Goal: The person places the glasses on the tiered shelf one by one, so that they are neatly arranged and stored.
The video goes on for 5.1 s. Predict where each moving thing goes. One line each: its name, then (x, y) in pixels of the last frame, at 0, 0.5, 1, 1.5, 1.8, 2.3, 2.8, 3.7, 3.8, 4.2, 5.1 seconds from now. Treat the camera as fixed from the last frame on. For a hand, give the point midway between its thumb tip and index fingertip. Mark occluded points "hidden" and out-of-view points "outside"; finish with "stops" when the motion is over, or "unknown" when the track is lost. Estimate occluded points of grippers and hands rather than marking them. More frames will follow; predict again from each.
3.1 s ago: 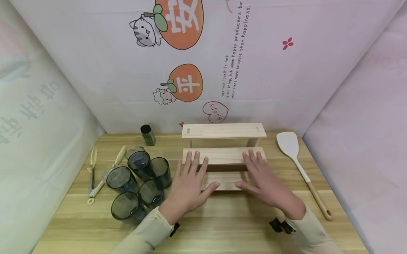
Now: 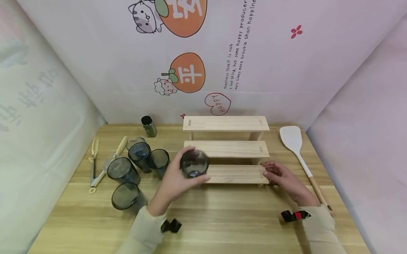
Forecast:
tall blue-gray glass: (195, 164) (247, 115) (266, 104) stops
tall blue-gray glass: (160, 162) (160, 162) (160, 162) (160, 162) (160, 162) (160, 162) (162, 161) (170, 173) stops
left hand: (206, 162) (259, 104) (279, 93) (276, 91) (257, 96) (178, 147) (169, 157) (176, 166) (175, 166) (178, 168) (177, 169)

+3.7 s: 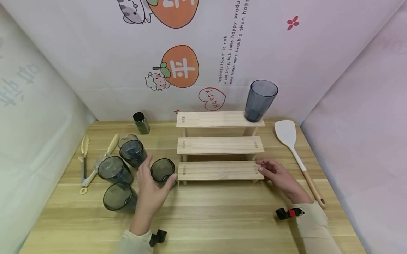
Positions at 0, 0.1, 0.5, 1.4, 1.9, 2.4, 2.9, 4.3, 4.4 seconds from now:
tall blue-gray glass: (163, 172) (163, 172) (162, 172) (162, 174) (161, 169) (177, 137) (210, 117) (223, 101) (223, 101)
left hand: (169, 165) (168, 165) (171, 166) (170, 168) (169, 161) (188, 130) (222, 107) (211, 102) (197, 125)

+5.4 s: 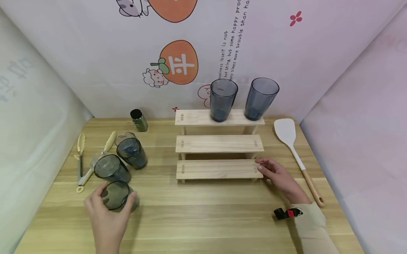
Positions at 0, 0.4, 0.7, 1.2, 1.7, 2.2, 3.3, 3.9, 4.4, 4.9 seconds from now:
tall blue-gray glass: (119, 196) (119, 195) (119, 195) (120, 195) (127, 192) (150, 148) (191, 98) stops
tall blue-gray glass: (132, 152) (132, 152) (132, 152) (132, 152) (132, 152) (132, 152) (132, 152) (132, 152) (134, 151) (146, 159)
left hand: (125, 189) (123, 189) (125, 189) (127, 190) (135, 184) (162, 142) (201, 87) (164, 128) (136, 144) (149, 153)

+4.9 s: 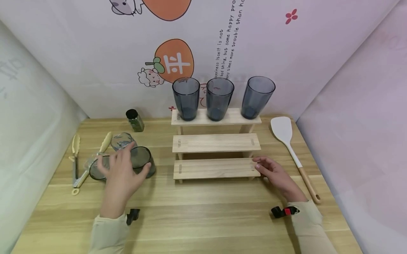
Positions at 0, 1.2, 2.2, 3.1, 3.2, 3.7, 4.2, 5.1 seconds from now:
tall blue-gray glass: (142, 161) (145, 162) (145, 163) (233, 128) (241, 127) (251, 128) stops
tall blue-gray glass: (99, 169) (99, 169) (99, 169) (99, 169) (99, 169) (99, 169) (99, 169) (108, 169)
left hand: (146, 153) (150, 156) (152, 154) (244, 119) (252, 118) (264, 118) (261, 120) (112, 162)

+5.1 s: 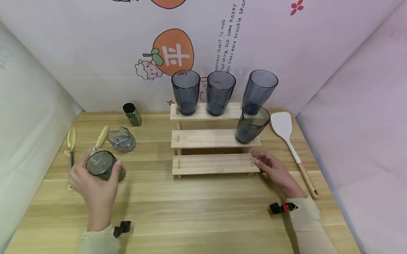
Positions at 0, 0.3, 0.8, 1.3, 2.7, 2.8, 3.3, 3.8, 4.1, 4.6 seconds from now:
tall blue-gray glass: (104, 166) (105, 166) (106, 166) (106, 166) (162, 133) (171, 129) (185, 126) stops
left hand: (109, 158) (109, 157) (110, 158) (110, 159) (171, 124) (181, 120) (197, 118) (166, 122) (131, 129) (130, 130)

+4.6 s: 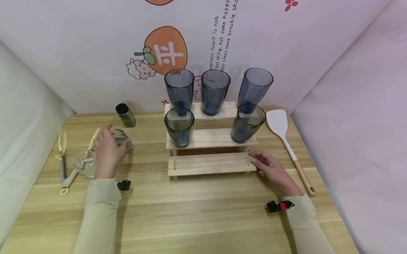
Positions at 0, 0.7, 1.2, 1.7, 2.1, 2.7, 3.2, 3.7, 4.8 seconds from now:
short faceted blue-tinted glass: (120, 140) (132, 150) (132, 153) (134, 153) (141, 158) (207, 160) (239, 156) stops
left hand: (123, 131) (137, 146) (137, 150) (141, 148) (151, 152) (218, 158) (248, 154) (251, 156) (128, 164)

